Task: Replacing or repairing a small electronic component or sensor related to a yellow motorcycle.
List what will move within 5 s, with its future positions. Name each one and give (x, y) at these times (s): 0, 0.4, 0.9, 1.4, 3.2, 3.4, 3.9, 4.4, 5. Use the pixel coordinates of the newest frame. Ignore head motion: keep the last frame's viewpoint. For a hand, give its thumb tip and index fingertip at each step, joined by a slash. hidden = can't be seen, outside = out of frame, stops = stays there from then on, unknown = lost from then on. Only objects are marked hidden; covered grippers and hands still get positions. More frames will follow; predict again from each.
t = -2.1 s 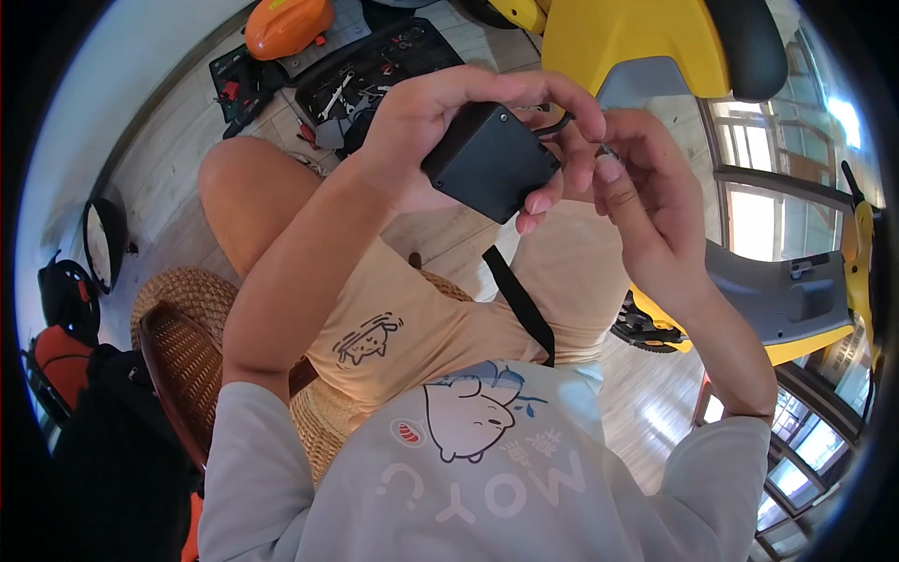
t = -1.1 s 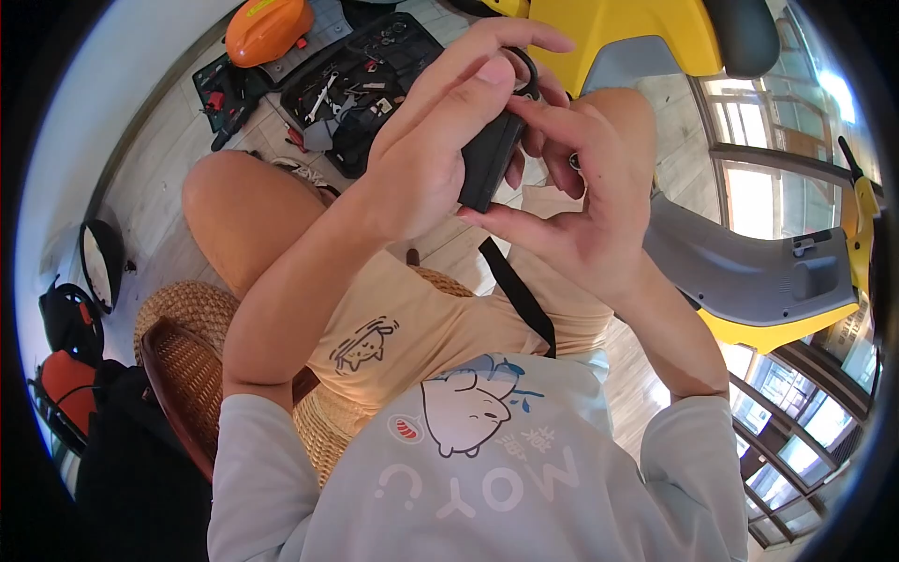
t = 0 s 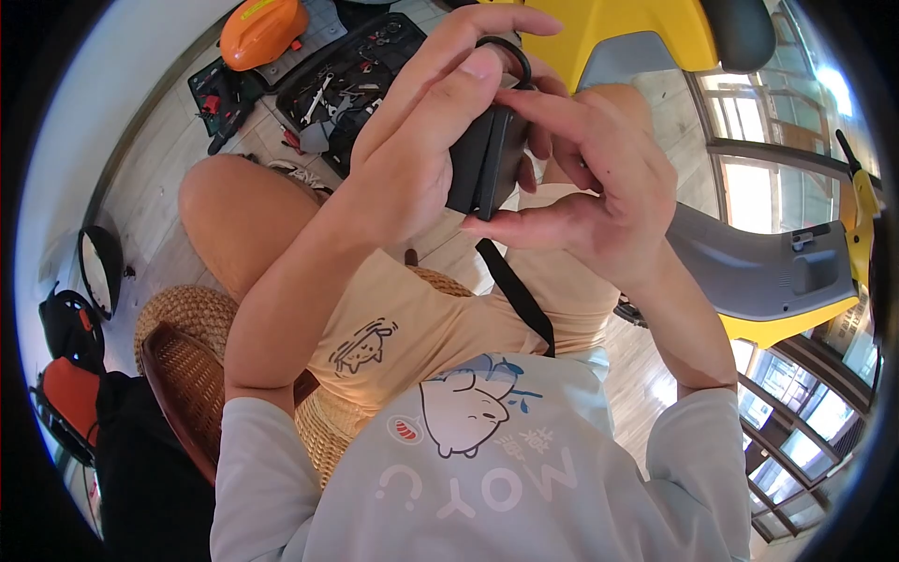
black electronic box with cable: (486, 160) (485, 158) (487, 159) (456, 138) (523, 159) (515, 142) (455, 100) (462, 94) (451, 90)
left hand: (489, 36)/(544, 23) (476, 30)/(544, 28) (477, 30)/(541, 23) (417, 15)/(522, 16) (522, 109)/(561, 80) (505, 80)/(534, 57) (433, 10)/(490, 18) (417, 6)/(495, 30) (416, 17)/(468, 31)
right hand: (476, 229)/(496, 87) (474, 227)/(494, 84) (477, 214)/(500, 92) (450, 208)/(480, 79) (489, 199)/(525, 106) (527, 182)/(528, 95) (485, 147)/(484, 80) (496, 111)/(498, 77) (475, 90)/(483, 81)

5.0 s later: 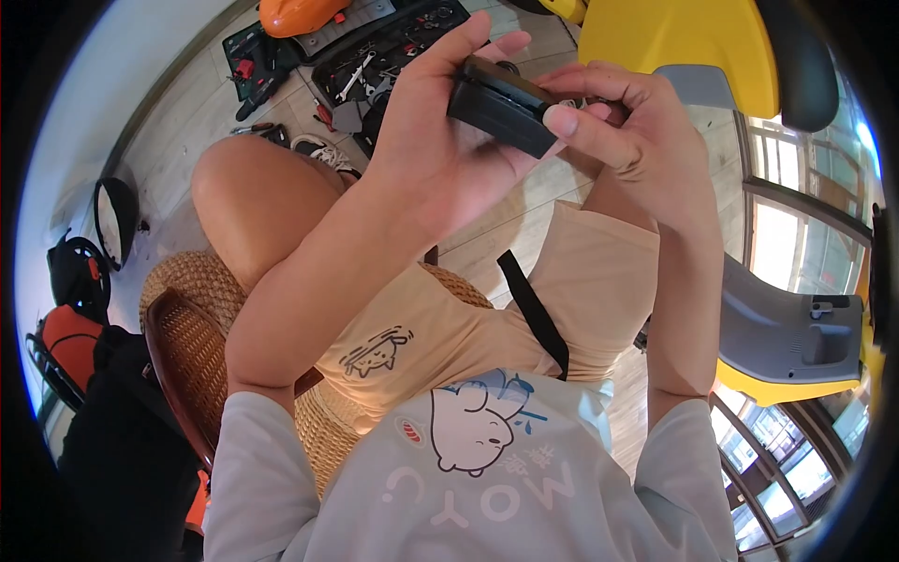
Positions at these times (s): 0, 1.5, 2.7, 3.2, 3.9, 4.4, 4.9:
black electronic box with cable: (506, 108) (531, 114) (508, 163) (515, 168) (539, 189) (548, 159) (533, 87)
left hand: (477, 18)/(534, 42) (547, 104)/(539, 116) (539, 157)/(510, 163) (521, 175)/(485, 157) (530, 187)/(506, 172) (547, 144)/(523, 137) (556, 80)/(532, 72)
right hand: (535, 116)/(542, 103) (553, 105)/(526, 118) (504, 91)/(505, 93) (498, 90)/(503, 93) (499, 94)/(500, 99) (494, 89)/(495, 94) (529, 53)/(538, 64)

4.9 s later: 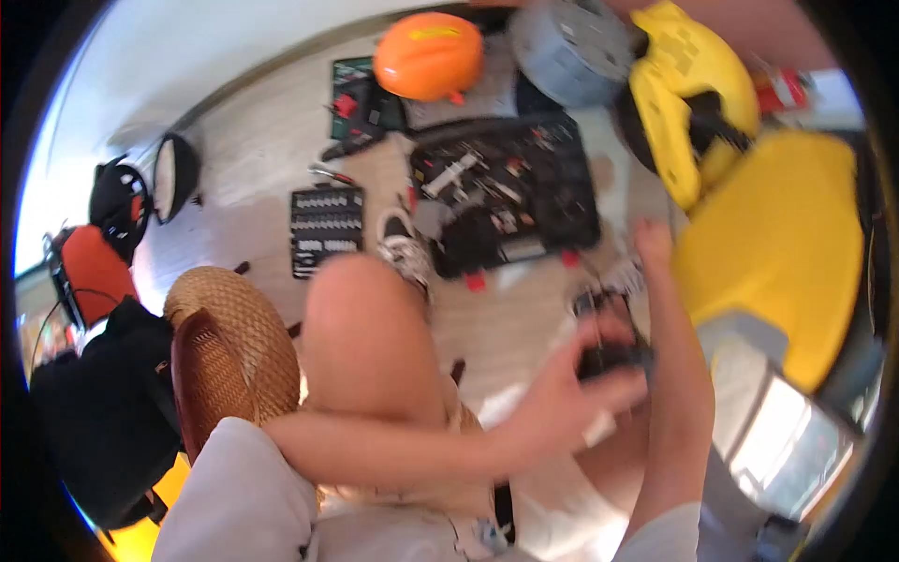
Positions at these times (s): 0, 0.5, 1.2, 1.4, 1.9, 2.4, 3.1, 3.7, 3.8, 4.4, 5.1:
black electronic box with cable: (614, 362) (604, 304) (628, 287) (627, 289) (609, 304) (586, 291) (628, 318) (631, 314) (629, 312) (631, 320) (629, 321)
screwdriver bit in silver socket: hidden (698, 321) (700, 339) (703, 345) (686, 355) hidden hidden hidden hidden (691, 375) (691, 362)
tiny screw: hidden hidden (676, 300) (682, 295) (658, 311) (662, 312) (667, 312) (681, 315) (682, 314) (685, 328) (670, 326)
left hand: (635, 373)/(621, 338) (636, 322)/(621, 275) (653, 313)/(640, 259) (654, 314)/(641, 258) (639, 322)/(630, 271) (615, 298)/(607, 249) (660, 331)/(652, 285) (661, 335)/(648, 280) (659, 334)/(646, 278) (653, 336)/(647, 289) (655, 333)/(650, 293)
right hand: (626, 216)/(630, 227) (683, 287)/(685, 281) (681, 311)/(683, 297) (684, 312)/(688, 299) (671, 319)/(680, 313) (660, 316)/(666, 311) (676, 320)/(691, 310) (688, 323)/(698, 317) (689, 323)/(698, 318) (690, 333)/(702, 335) (676, 333)/(700, 321)

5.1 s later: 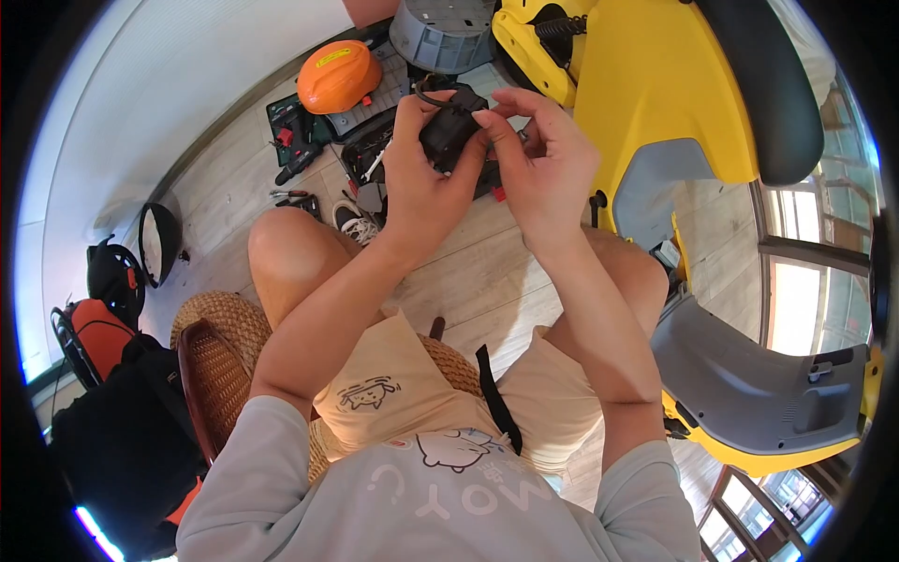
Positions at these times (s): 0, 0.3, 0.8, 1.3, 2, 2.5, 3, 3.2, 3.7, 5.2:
screwdriver bit in silver socket: (523, 136) (523, 131) (523, 123) (523, 115) (494, 121) (499, 120) (496, 122) (495, 122) (496, 124) (490, 116)
left hand: (482, 133)/(452, 105) (478, 129)/(446, 105) (478, 130)/(450, 102) (457, 129)/(451, 117) (476, 151)/(474, 120) (478, 149)/(478, 122) (479, 149)/(478, 120) (480, 151)/(479, 121) (480, 153)/(477, 122) (480, 142)/(469, 114)
right hand: (485, 117)/(499, 101) (482, 122)/(492, 106) (485, 116)/(496, 105) (532, 111)/(515, 107) (506, 125)/(503, 114) stops

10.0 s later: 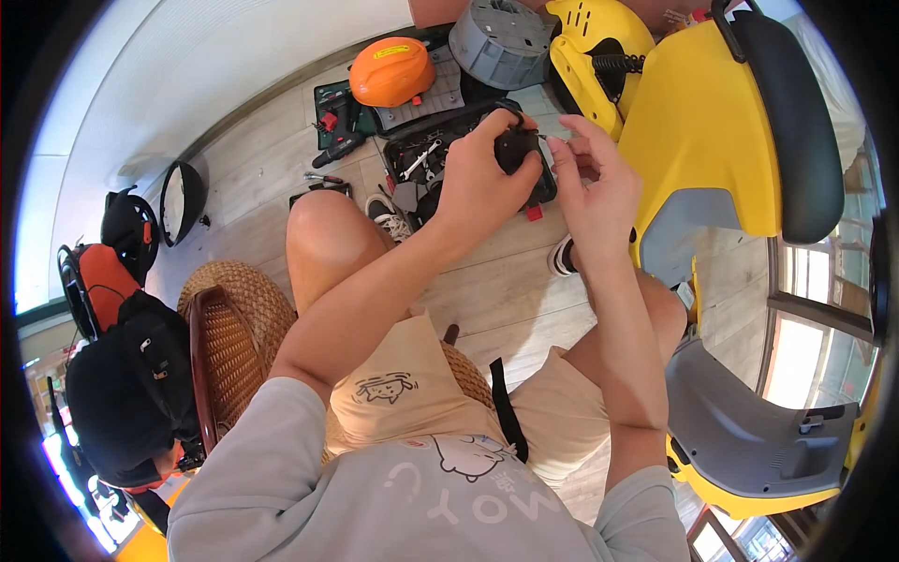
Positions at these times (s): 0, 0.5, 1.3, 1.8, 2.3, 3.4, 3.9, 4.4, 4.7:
black electronic box with cable: (515, 149) (522, 150) (539, 137) (494, 155) (483, 151) (518, 163) (447, 132) (425, 163) (429, 156)
screwdriver bit in silver socket: (553, 138) (558, 141) hidden hidden hidden (563, 147) (625, 152) (524, 200) hidden
left hand: (533, 155)/(527, 129) (538, 156)/(532, 131) (544, 152)/(529, 119) (509, 163)/(487, 143) (511, 151)/(496, 138) (540, 155)/(532, 142) (468, 107)/(461, 102) (407, 122)/(416, 129) (398, 121)/(414, 123)
right hand: (557, 142)/(562, 133) (556, 151)/(564, 136) (575, 143)/(574, 124) (535, 135)/(532, 125) (516, 143)/(518, 132) (549, 146)/(557, 152) (605, 150)/(610, 149) (525, 205)/(529, 201) (525, 200)/(527, 199)

